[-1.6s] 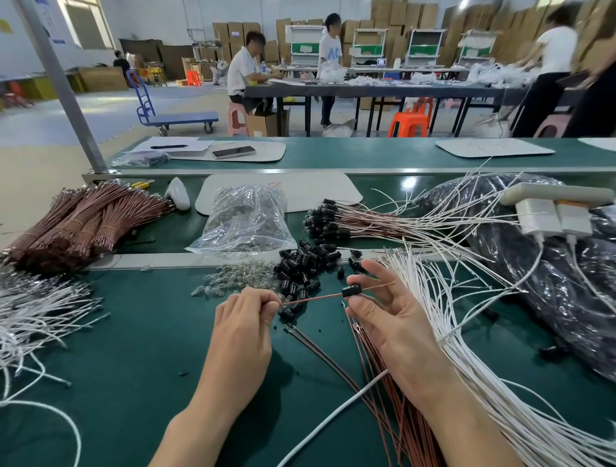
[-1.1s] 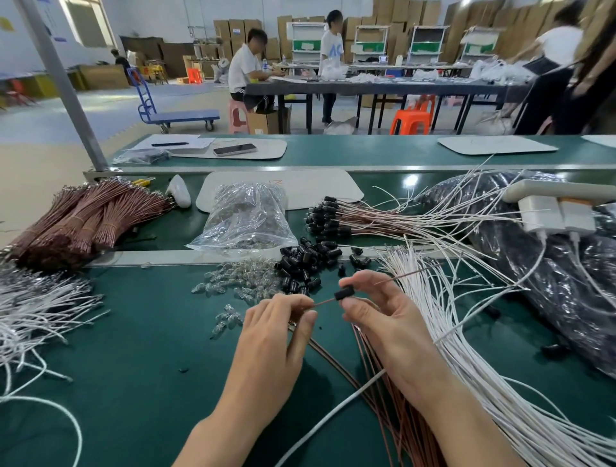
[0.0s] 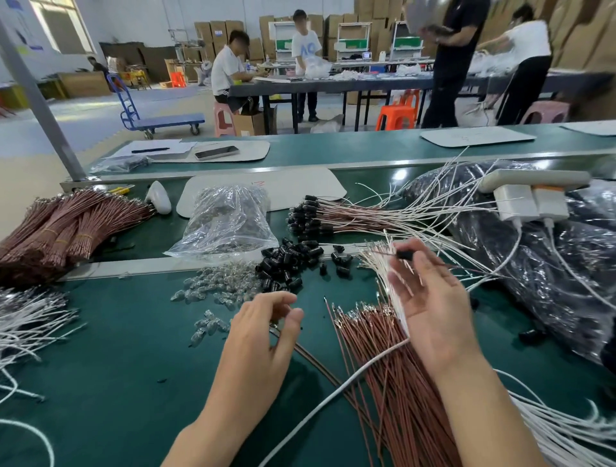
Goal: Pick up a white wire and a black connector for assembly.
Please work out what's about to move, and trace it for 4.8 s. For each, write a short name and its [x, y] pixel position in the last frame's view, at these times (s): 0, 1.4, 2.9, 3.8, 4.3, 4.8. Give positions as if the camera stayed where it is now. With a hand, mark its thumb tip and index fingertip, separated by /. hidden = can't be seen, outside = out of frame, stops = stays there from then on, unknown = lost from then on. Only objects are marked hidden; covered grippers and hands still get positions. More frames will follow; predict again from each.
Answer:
black connector: [405, 254] [415, 261] [354, 277] [343, 283] [344, 278] [331, 286]
brown wire: [385, 252] hidden [395, 278] [391, 280] [401, 282] [374, 286]
white wire: hidden [338, 149] [162, 306] [163, 308] [179, 308] [221, 295]
left hand: [300, 313]/[300, 304] [338, 142]/[348, 157] [217, 282]/[237, 292] [229, 283]/[245, 292] [235, 286]/[252, 297] [261, 287]/[272, 296]
right hand: [412, 259]/[402, 244] [420, 258]/[405, 240] [362, 281]/[354, 262] [353, 286]/[348, 267] [354, 285]/[349, 264] [341, 288]/[339, 265]

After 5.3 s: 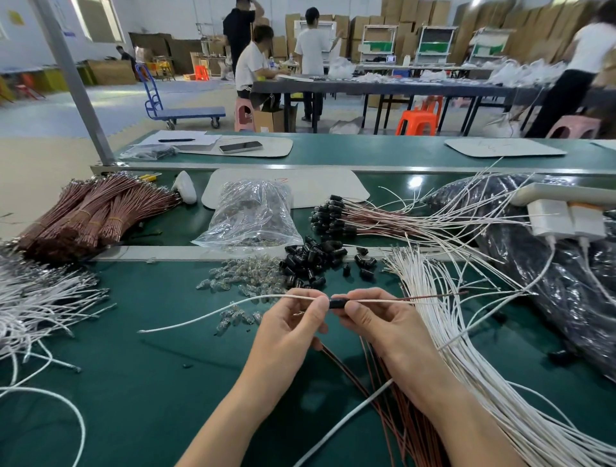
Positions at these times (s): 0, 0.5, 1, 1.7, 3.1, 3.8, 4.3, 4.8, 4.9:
black connector: [338, 303] [330, 294] [309, 283] [310, 285] [363, 288] [361, 290] [361, 290] [357, 294] [354, 296]
brown wire: [395, 299] [381, 291] [364, 275] [363, 278] [406, 289] [404, 290] stops
white wire: [271, 296] [294, 293] [393, 269] [420, 270] [420, 274] [418, 271] [417, 269] [411, 268] [410, 268]
left hand: [325, 299]/[331, 299] [321, 297]/[327, 293] [300, 284]/[306, 284] [302, 288]/[307, 292] [317, 296]/[327, 305] [313, 291]/[322, 296] [314, 296]/[320, 304] [316, 299]/[324, 312] [319, 301]/[327, 311]
right hand: [346, 300]/[341, 293] [371, 287]/[357, 279] [461, 263]/[451, 261] [468, 268]/[454, 260] [379, 285]/[368, 277] [376, 285]/[365, 278] [377, 285]/[366, 276] [371, 287]/[356, 276] [367, 289]/[351, 280]

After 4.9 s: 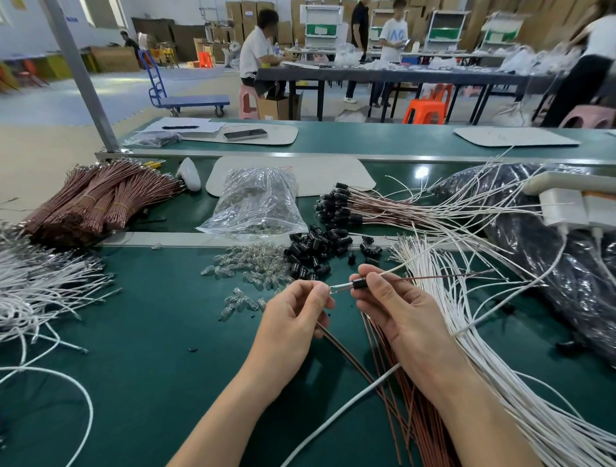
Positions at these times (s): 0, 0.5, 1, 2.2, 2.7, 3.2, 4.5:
black connector: [360, 283] [368, 285] [367, 285] [388, 283] [383, 285] stops
brown wire: [409, 278] [411, 278] [411, 278] [430, 279] [427, 280] [425, 280] [420, 279]
left hand: [324, 287]/[332, 298] [333, 290]/[339, 301] [332, 292]/[340, 304] [281, 294]/[278, 295] [332, 290]/[335, 277] [340, 297]/[342, 287] [341, 300]/[340, 295]
right hand: [374, 275]/[357, 266] [353, 290]/[349, 272] [349, 293]/[348, 272] [364, 290]/[365, 260] [360, 289]/[362, 262] [361, 289]/[364, 275] [360, 294]/[369, 283]

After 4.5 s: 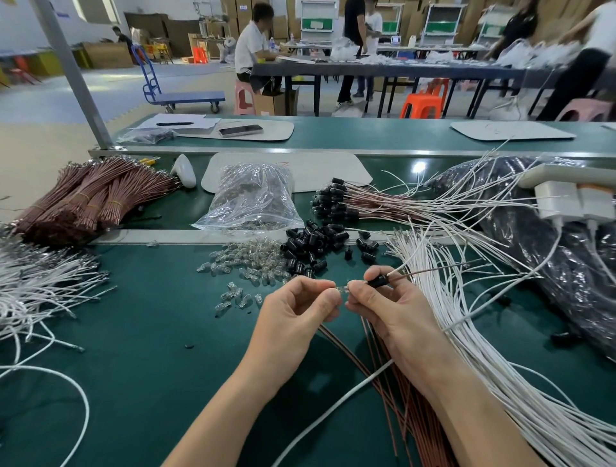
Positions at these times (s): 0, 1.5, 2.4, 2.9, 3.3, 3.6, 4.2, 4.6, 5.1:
black connector: [378, 281] [372, 285] [356, 278] [347, 281] [339, 288] [337, 286] [318, 286] [313, 291] [309, 292]
brown wire: [416, 272] [413, 275] [396, 268] [392, 270] [393, 276] [394, 282] [388, 279] [384, 283] [381, 285]
white wire: [416, 252] [411, 246] [403, 243] [402, 243] [399, 248] [403, 251] [404, 259] [404, 268] [403, 274]
clear plastic insert: [340, 290] [338, 296] [324, 290] [331, 287] [326, 292] [319, 290] [304, 285] [304, 288] hidden
left hand: [337, 294]/[336, 290] [341, 307]/[341, 296] [331, 295]/[329, 288] [334, 296]/[336, 286] [333, 299]/[336, 281] [329, 295]/[335, 279] [336, 288]/[321, 294] [329, 291]/[316, 308] [324, 290]/[314, 311]
right hand: [356, 288]/[364, 277] [349, 290]/[354, 278] [369, 270]/[348, 268] [359, 277]/[340, 269] [350, 285]/[332, 276] [348, 281]/[337, 272] [350, 276]/[335, 269] [342, 289]/[334, 278] [346, 293]/[336, 287]

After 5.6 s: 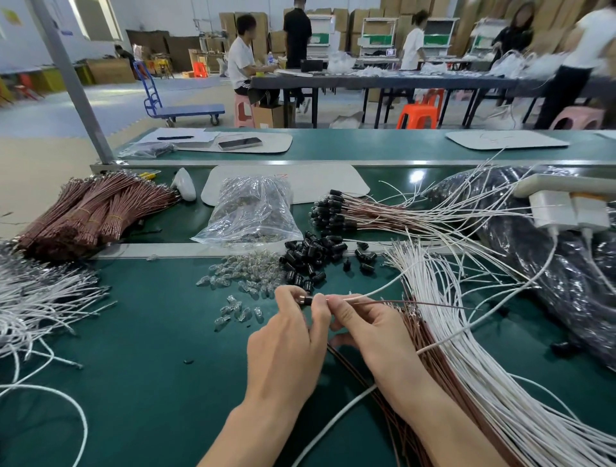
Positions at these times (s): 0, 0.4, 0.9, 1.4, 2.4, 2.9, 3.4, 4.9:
black connector: [306, 300] [306, 302] [305, 306] [325, 296] [307, 305] [305, 307] [307, 302] [220, 286]
brown wire: [387, 301] [389, 302] [390, 301] [392, 303] [389, 307] [386, 306] [389, 305] [295, 282]
white wire: [400, 275] [403, 273] [402, 275] [407, 283] [410, 304] [407, 301] [410, 303] [345, 281]
left hand: [322, 300]/[308, 307] [320, 297]/[300, 326] [316, 303]/[301, 332] [333, 302]/[329, 298] [323, 300]/[307, 323] [317, 304]/[310, 327] [322, 297]/[301, 321] [207, 288]/[222, 283]
right hand: [331, 298]/[318, 299] [328, 300]/[316, 303] [327, 304]/[315, 304] [337, 291]/[319, 303] [330, 295]/[313, 303] [329, 299]/[313, 307] [329, 296]/[316, 306] [358, 283]/[348, 272]

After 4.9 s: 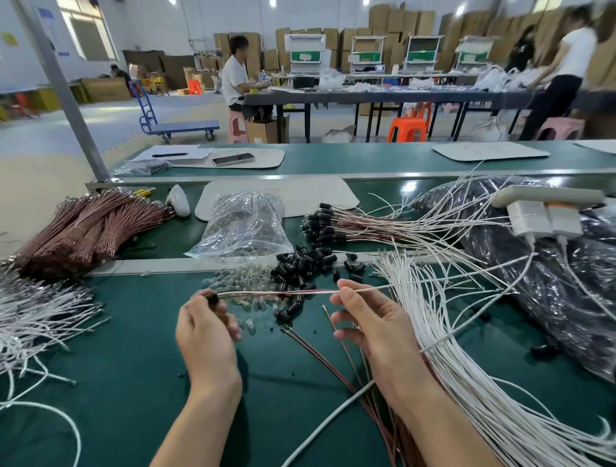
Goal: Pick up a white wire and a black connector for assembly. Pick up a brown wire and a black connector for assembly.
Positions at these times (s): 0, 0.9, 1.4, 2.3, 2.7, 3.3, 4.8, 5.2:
brown wire: [284, 294] [367, 220] hidden hidden hidden hidden hidden hidden
white wire: [332, 291] [403, 218] hidden hidden hidden hidden hidden hidden
brown wire: hidden hidden hidden [314, 368] [300, 345] [295, 319] [314, 287] [316, 288]
black connector: hidden hidden hidden hidden hidden [308, 317] [324, 286] [328, 288]
left hand: [200, 302]/[214, 297] [317, 199]/[318, 196] [331, 316]/[339, 306] [283, 349]/[282, 350] [238, 302]/[245, 304] [242, 316]/[259, 303] [228, 306]/[240, 292] [226, 303]/[239, 289]
right hand: [343, 292]/[335, 282] [392, 207]/[393, 211] [363, 243]/[356, 228] [301, 319]/[293, 295] [300, 321]/[281, 304] [300, 318]/[293, 306] [316, 292]/[309, 276] [321, 289]/[316, 278]

